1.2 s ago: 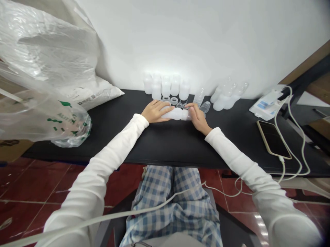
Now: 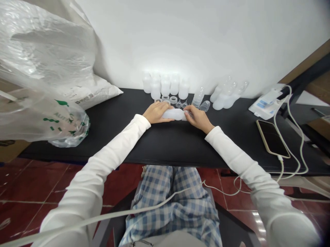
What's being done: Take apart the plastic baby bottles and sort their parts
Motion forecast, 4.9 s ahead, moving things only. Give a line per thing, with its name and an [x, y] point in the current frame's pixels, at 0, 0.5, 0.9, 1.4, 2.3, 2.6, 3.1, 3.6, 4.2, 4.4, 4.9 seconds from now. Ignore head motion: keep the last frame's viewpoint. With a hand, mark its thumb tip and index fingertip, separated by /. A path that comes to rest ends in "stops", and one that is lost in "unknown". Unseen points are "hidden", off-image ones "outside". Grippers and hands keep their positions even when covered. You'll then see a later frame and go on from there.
frosted baby bottle with clear cap: [176, 115] [180, 113] [178, 106] [257, 95] [240, 103] stops
clear silicone nipple: hidden hidden hidden [202, 115] [202, 115] [201, 115] [203, 107] [194, 108] [177, 113] [178, 112] [179, 109]
left hand: [174, 120]/[171, 108] [173, 117]/[173, 107] [173, 115]/[171, 101] [171, 112]/[173, 110] [170, 111]/[173, 108] [171, 114]/[172, 111] [171, 114]/[169, 113] [173, 113]/[170, 111] [172, 102]/[173, 104] [174, 103]/[173, 105] [174, 103]/[177, 103]
right hand: [183, 113]/[184, 110] [191, 101]/[188, 111] [187, 106]/[190, 101] [260, 82]/[262, 87] [228, 97]/[225, 96] [198, 108]/[202, 111] [200, 110]/[203, 105] [191, 109]/[191, 106] [176, 119]/[175, 113] [178, 116]/[177, 112] [177, 111]/[178, 108]

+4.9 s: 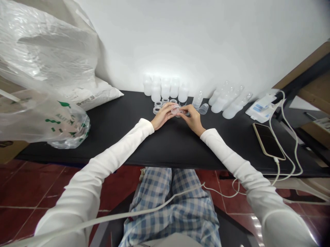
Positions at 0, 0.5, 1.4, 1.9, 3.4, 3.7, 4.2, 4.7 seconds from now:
left hand: [174, 106]/[176, 105] [178, 112]/[181, 106] [177, 113]/[173, 108] [177, 112]/[173, 109] [177, 111]/[175, 111] [176, 110]/[174, 112] stops
right hand: [177, 114]/[178, 111] [178, 105]/[182, 104] [173, 112]/[177, 109] [173, 111]/[177, 110] [175, 110]/[177, 111] [174, 111]/[176, 112] stops

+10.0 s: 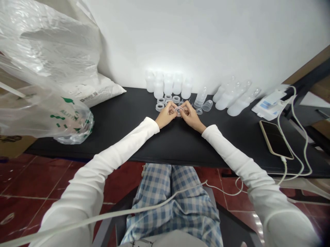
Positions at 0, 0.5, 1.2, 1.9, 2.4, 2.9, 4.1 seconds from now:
frosted baby bottle body: [150, 82] [150, 82] [150, 82] [150, 82] [150, 82] hidden [166, 107]
clear silicone nipple: [178, 110] [179, 110] [179, 110] [178, 112] [181, 111] [181, 111] [186, 108]
left hand: [181, 112]/[176, 109] [181, 112]/[175, 108] [181, 108]/[176, 109] [178, 108]/[177, 106] [147, 90]/[141, 83] unknown
right hand: [177, 109]/[181, 110] [175, 111]/[179, 109] [178, 108]/[183, 111] [181, 107]/[180, 108] [189, 100]/[189, 108] [186, 102]/[185, 104] [181, 113]/[182, 103]

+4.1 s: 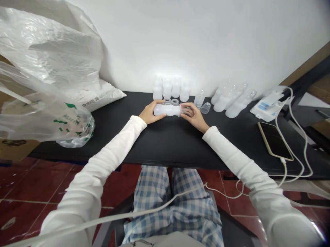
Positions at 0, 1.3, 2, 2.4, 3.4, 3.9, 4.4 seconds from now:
clear dome bottle cap: [205, 108] [205, 108] [205, 108] [202, 107] [184, 107] [180, 111] [186, 115]
left hand: [166, 115]/[164, 103] [170, 117]/[167, 106] [170, 115]/[167, 106] [164, 108]/[161, 103] [162, 102]/[159, 103] [165, 101]/[160, 107] unknown
right hand: [180, 115]/[181, 106] [186, 107]/[183, 116] [178, 117]/[179, 110] [196, 103]/[195, 103] [186, 113]/[186, 101] [182, 117]/[178, 110] [187, 110]/[186, 113]

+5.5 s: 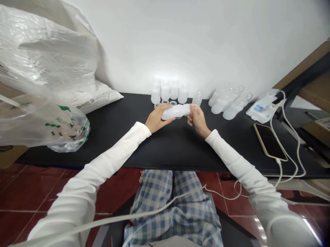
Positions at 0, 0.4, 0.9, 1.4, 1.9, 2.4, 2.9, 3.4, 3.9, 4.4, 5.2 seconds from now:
frosted baby bottle body: [172, 113] [174, 112] [219, 113] stops
clear dome bottle cap: [191, 109] [195, 106] [236, 98] [233, 97] [228, 101] stops
translucent screw ring: hidden hidden [160, 112] [159, 112] [163, 110] [168, 111] [175, 115] [181, 113] [179, 113] stops
clear silicone nipple: [195, 115] [195, 115] [195, 115] [195, 115] [195, 114] [195, 110] [179, 115] [184, 111] [179, 114] stops
left hand: [174, 119]/[172, 107] [174, 120]/[175, 105] [165, 116]/[162, 107] [161, 115]/[159, 108] [167, 112]/[165, 107] [166, 104]/[169, 108] [176, 108]/[176, 110] [182, 116]/[181, 109] [180, 115]/[174, 112] [179, 114]/[174, 112] [178, 113]/[173, 112]
right hand: [190, 103]/[188, 108] [189, 107]/[192, 104] [224, 97]/[238, 90] [220, 99]/[230, 91] [192, 115]/[194, 112] [190, 113]/[191, 109] [180, 116]/[176, 114] [180, 112]/[186, 108] [176, 115]/[179, 114] stops

